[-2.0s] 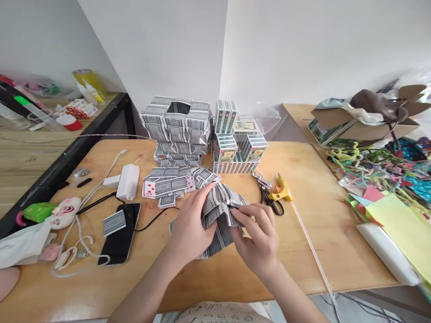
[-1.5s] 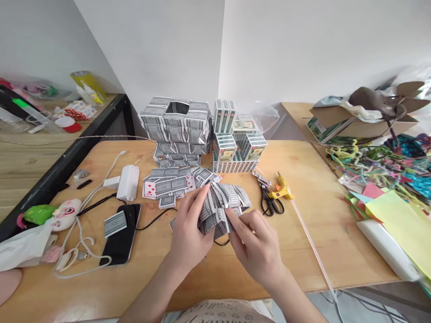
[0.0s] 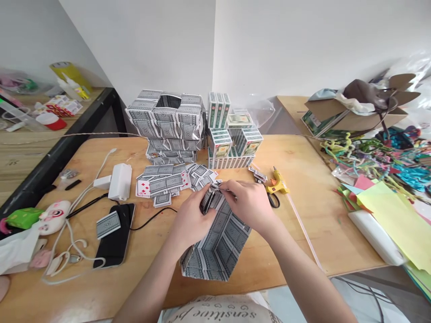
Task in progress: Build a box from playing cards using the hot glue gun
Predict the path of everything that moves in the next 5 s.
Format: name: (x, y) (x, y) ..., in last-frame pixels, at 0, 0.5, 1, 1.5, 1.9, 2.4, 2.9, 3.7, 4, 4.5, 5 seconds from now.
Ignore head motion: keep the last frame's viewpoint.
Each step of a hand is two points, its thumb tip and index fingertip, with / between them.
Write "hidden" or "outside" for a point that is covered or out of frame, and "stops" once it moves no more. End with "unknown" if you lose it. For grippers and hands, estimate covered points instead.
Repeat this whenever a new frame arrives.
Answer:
small folded playing card: (215, 186) (233, 190) hidden hidden hidden hidden (221, 183) (234, 200) stops
left hand: (210, 208)/(213, 184) (208, 203)/(209, 184) (203, 206)/(208, 190) (202, 211)/(207, 187) (203, 210)/(208, 188) (203, 211)/(209, 188) (201, 212)/(206, 188) (208, 203)/(214, 197) (211, 202)/(216, 199) (212, 198)/(215, 199) (213, 197)/(218, 199)
right hand: (225, 190)/(223, 190) (229, 192)/(221, 184) (220, 193)/(214, 193) (220, 195)/(214, 196) (218, 194)/(212, 195) (218, 193)/(212, 196) (229, 182)/(223, 181) (228, 199)/(229, 196) stops

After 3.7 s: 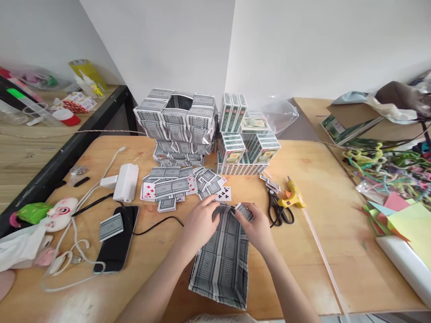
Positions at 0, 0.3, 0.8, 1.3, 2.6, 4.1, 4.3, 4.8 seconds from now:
small folded playing card: (244, 212) (244, 211) (245, 212) (244, 212) (218, 197) (229, 193) (223, 199) (215, 202)
left hand: (216, 213)/(222, 206) (219, 213)/(224, 209) (219, 207)/(223, 209) (221, 207)/(226, 209) (218, 208)/(222, 208) (215, 206)/(219, 204) (212, 209)/(214, 196) (205, 206)/(213, 198)
right hand: (237, 211)/(239, 207) (236, 211)/(238, 208) (238, 211)/(238, 209) (239, 210)/(238, 209) (227, 203)/(226, 212) (238, 198)/(230, 185) (234, 198)/(228, 198) (227, 201)/(221, 201)

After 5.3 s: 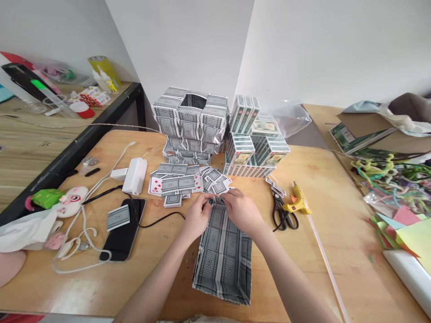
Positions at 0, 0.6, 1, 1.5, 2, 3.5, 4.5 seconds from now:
left hand: (210, 203)/(216, 197) (208, 202)/(211, 198) (208, 203)/(210, 197) (209, 202)/(210, 197) (211, 203)/(215, 197) (218, 200)/(224, 195) (211, 224)/(218, 197)
right hand: (226, 200)/(220, 199) (228, 199)/(222, 198) (228, 199)/(221, 197) (227, 200)/(219, 199) (224, 200)/(216, 198) (229, 205)/(222, 203) (232, 204)/(227, 208)

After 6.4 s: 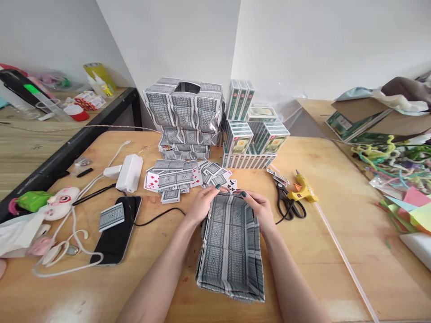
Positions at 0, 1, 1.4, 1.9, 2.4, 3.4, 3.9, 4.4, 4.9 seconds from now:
yellow hot glue gun: (303, 188) (303, 188) (303, 186) (304, 187) (299, 187) (288, 186) (285, 189) (258, 184) (255, 186)
left hand: (222, 189)/(230, 193) (219, 188)/(225, 192) (218, 188)/(225, 194) (218, 188)/(224, 190) (219, 188)/(224, 191) (220, 188)/(222, 196) (220, 187)/(221, 195) (216, 187)/(226, 191) (217, 189)/(226, 188)
right hand: (244, 195)/(238, 194) (246, 190)/(242, 190) (302, 191)/(307, 198) (296, 193)/(298, 206) unknown

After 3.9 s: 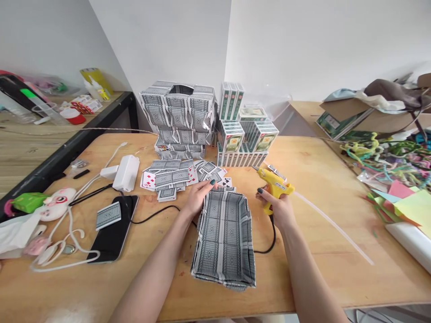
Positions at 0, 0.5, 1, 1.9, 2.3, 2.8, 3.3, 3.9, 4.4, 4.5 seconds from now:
yellow hot glue gun: (275, 183) (250, 179) (247, 181) (254, 182) (246, 177) (234, 177) (234, 177) (263, 199) (245, 197) (245, 196)
left hand: (214, 183)/(216, 191) (210, 184)/(220, 187) (211, 185)/(220, 184) (211, 205)/(221, 183) (209, 207)/(219, 190) (214, 201)/(223, 189) (216, 200)/(226, 186) (216, 201)/(222, 188) stops
right hand: (261, 191)/(264, 189) (238, 188)/(241, 188) (237, 190)/(238, 188) (242, 194)/(242, 193) (235, 190)/(236, 187) (229, 189)/(227, 185) (228, 187)/(227, 185) (256, 207)/(255, 212) (240, 203)/(250, 212) (240, 202)/(251, 211)

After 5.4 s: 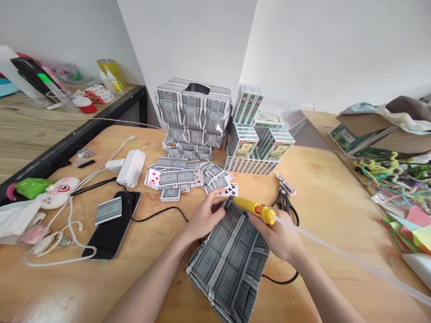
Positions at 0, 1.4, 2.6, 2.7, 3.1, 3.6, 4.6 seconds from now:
right hand: (250, 213)/(260, 226) (252, 212)/(263, 226) (251, 212)/(265, 229) stops

